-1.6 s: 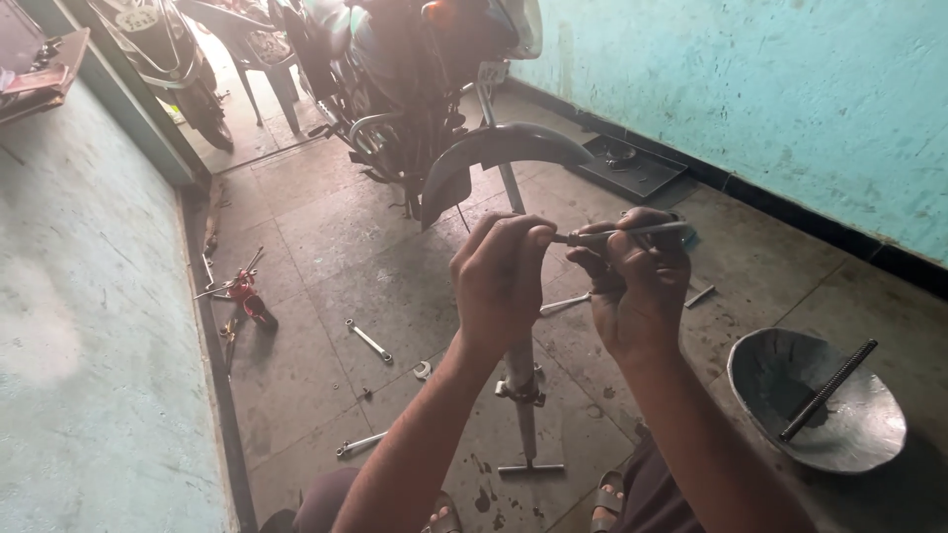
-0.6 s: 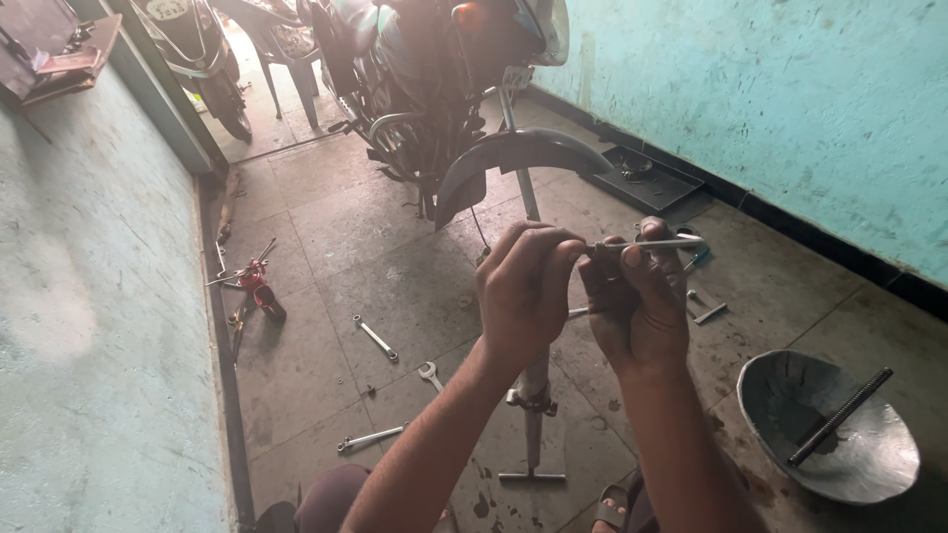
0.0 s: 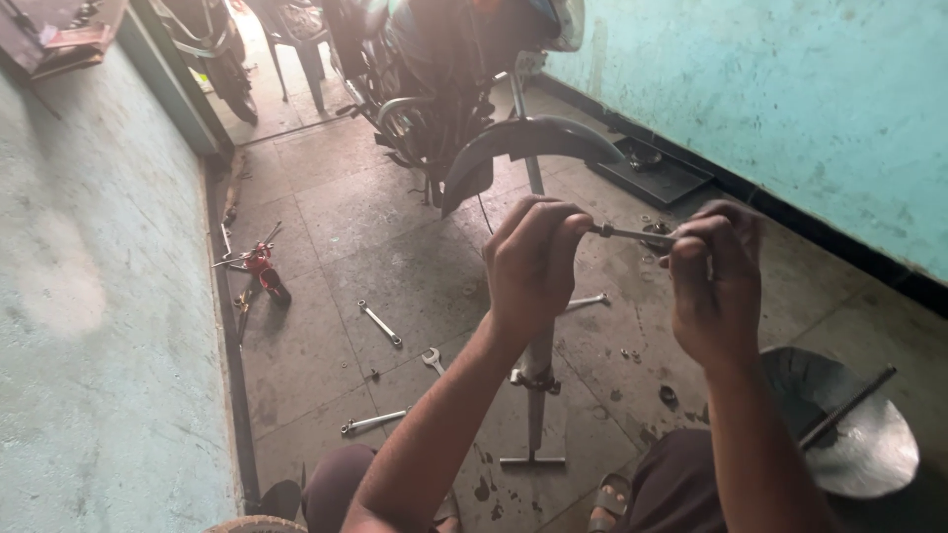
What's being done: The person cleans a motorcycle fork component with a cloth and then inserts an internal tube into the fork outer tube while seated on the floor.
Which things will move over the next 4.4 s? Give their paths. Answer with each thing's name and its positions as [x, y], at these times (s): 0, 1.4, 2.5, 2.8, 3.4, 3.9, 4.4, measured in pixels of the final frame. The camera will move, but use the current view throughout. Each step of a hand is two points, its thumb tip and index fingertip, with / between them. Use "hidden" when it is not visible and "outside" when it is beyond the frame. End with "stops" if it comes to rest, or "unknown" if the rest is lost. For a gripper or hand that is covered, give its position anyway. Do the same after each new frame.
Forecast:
L-shaped metal hex key: [659, 240] [565, 213] [584, 175] [594, 174] [563, 175] [590, 177] [607, 181]
silver motorcycle fork tube: [538, 355] [527, 368] [505, 373] [507, 377] [510, 370] [504, 386] [505, 392]
small dark bolt: [601, 230] [557, 244] hidden hidden hidden hidden hidden
left hand: [581, 215]/[581, 214] [511, 230]/[558, 225] [567, 216]/[575, 216] [569, 220]/[576, 220] [562, 217]/[575, 217] [572, 216]/[577, 216] [572, 224]/[579, 220]
right hand: [684, 241]/[676, 250] [571, 191]/[601, 190] [609, 205]/[572, 172] [559, 135]/[627, 149] [556, 207]/[558, 169] [579, 156]/[632, 137] [595, 173]/[631, 157]

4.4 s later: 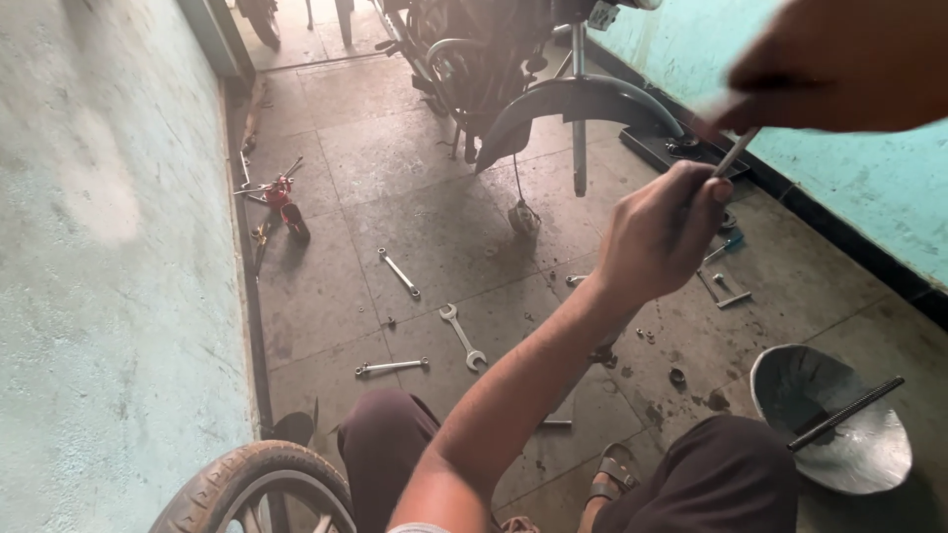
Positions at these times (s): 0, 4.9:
right hand: [734, 136]/[770, 124] [679, 136]/[720, 135]

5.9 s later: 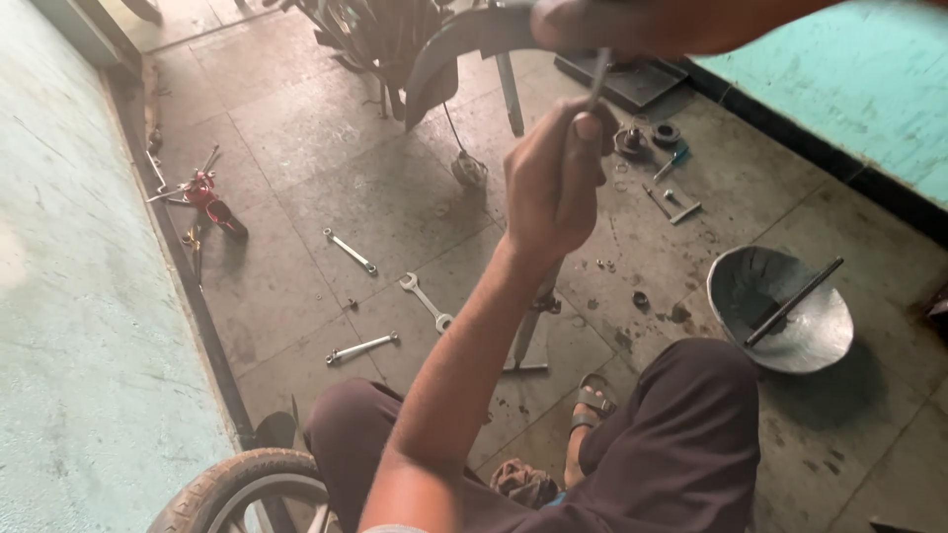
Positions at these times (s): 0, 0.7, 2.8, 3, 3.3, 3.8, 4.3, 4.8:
L-shaped metal hex key: [601, 71] [612, 64] hidden hidden [591, 89] [591, 91] [593, 84] [603, 85]
left hand: [584, 116]/[612, 119] [579, 114]/[605, 115] [569, 115]/[599, 120] [565, 118]/[596, 119] [576, 122]/[599, 116] [613, 127]/[605, 109] [590, 108]/[602, 102] [592, 108]/[600, 104]
right hand: [571, 29]/[639, 41] [638, 109]/[586, 11] unknown

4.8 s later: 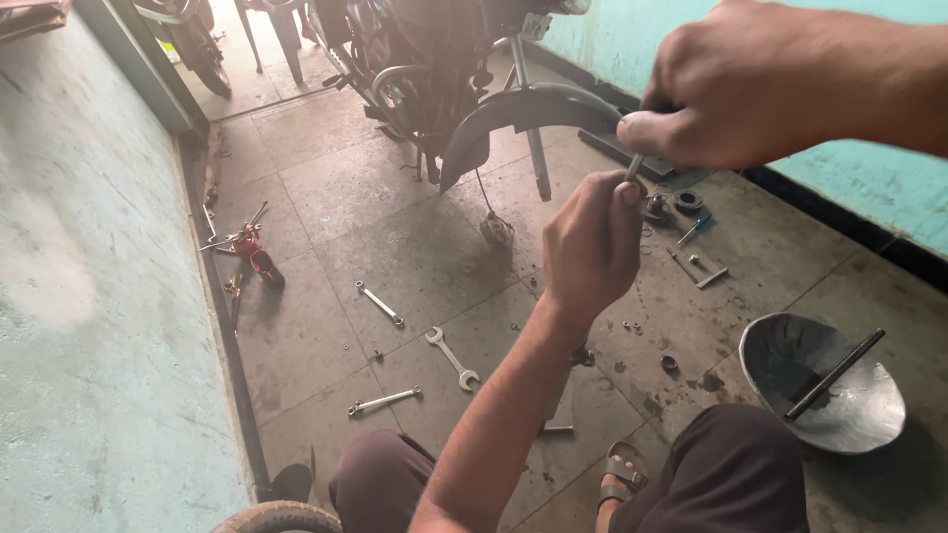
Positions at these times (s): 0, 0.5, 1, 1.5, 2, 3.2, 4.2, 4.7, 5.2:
L-shaped metal hex key: [635, 164] [630, 153] [618, 165] [642, 151] [635, 114] [635, 115] [639, 132] [637, 112] [638, 148]
silver motorcycle fork tube: [579, 351] [580, 355] [582, 346] [583, 351] [579, 341] [585, 329] [588, 340] [583, 339] [578, 349]
right hand: [640, 130]/[734, 138] [615, 111]/[680, 127] [632, 150]/[688, 134] [611, 99]/[676, 129] [639, 155]/[682, 81] [651, 154]/[699, 99] [626, 87]/[673, 112] [618, 144]/[641, 75] [655, 188]/[627, 135]

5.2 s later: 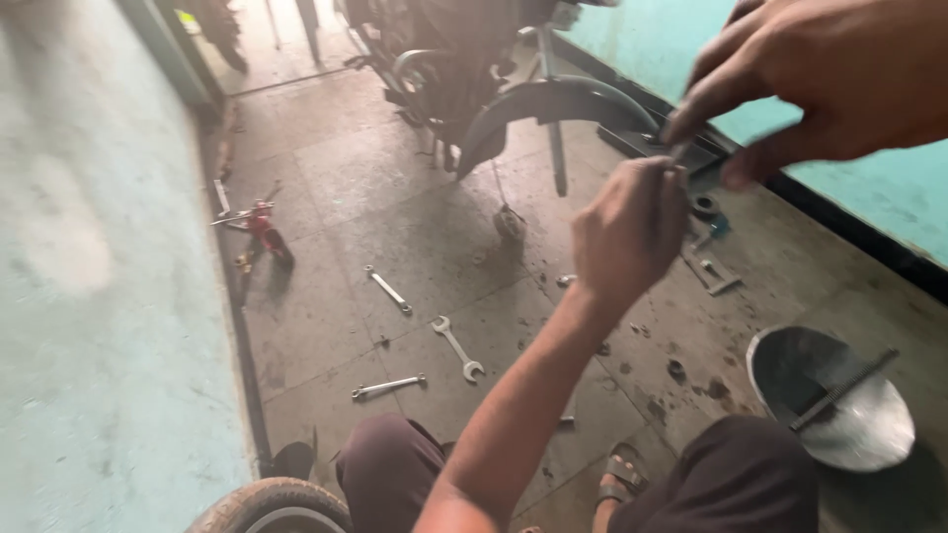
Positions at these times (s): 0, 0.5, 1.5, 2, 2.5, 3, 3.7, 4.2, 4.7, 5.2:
L-shaped metal hex key: [680, 150] [690, 134] [674, 158] [662, 154] [661, 142] [685, 120] [672, 152] [694, 117] [676, 160] [677, 154]
left hand: [675, 171]/[669, 164] [681, 171]/[674, 164] [677, 174]/[672, 165] [671, 169]/[664, 161] [667, 164]/[661, 155] [675, 168]/[669, 165] [676, 168]/[667, 162] [681, 170]/[674, 164] [684, 176]/[678, 174] [686, 187]/[667, 160]
right hand: [696, 191]/[667, 135] [687, 109]/[711, 88] [669, 136]/[727, 123] [683, 149]/[754, 127] [707, 152]/[681, 134] [681, 144]/[674, 82] [681, 171]/[682, 142] [686, 150]/[714, 104] [707, 197]/[677, 150] [682, 151]/[715, 106]

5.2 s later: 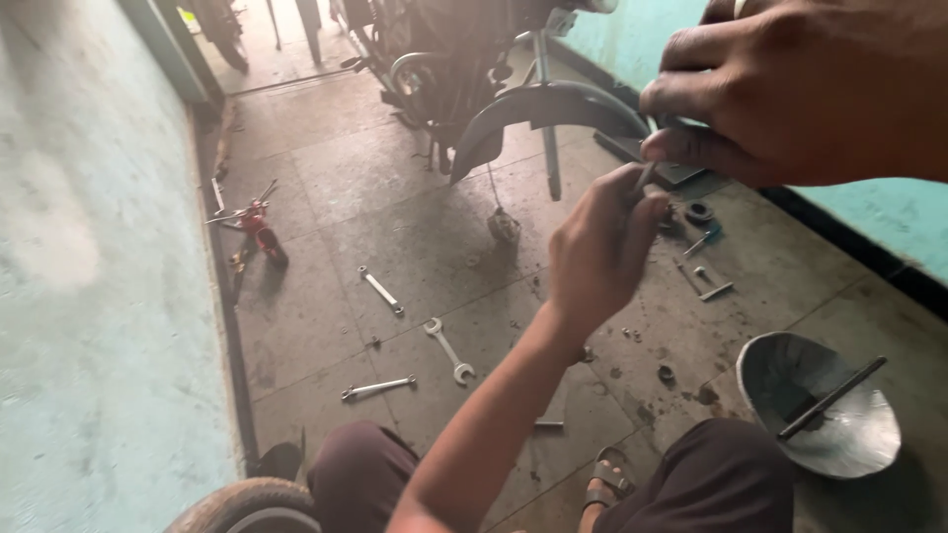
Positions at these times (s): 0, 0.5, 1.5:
L-shaped metal hex key: [650, 163] [639, 184] [636, 177]
silver motorcycle fork tube: [582, 352] [579, 338] [569, 333]
left hand: [658, 196]/[641, 168] [672, 208]/[648, 188] [668, 222]/[641, 201]
right hand: [653, 160]/[687, 116] [660, 171]/[713, 163] [648, 172]/[648, 131]

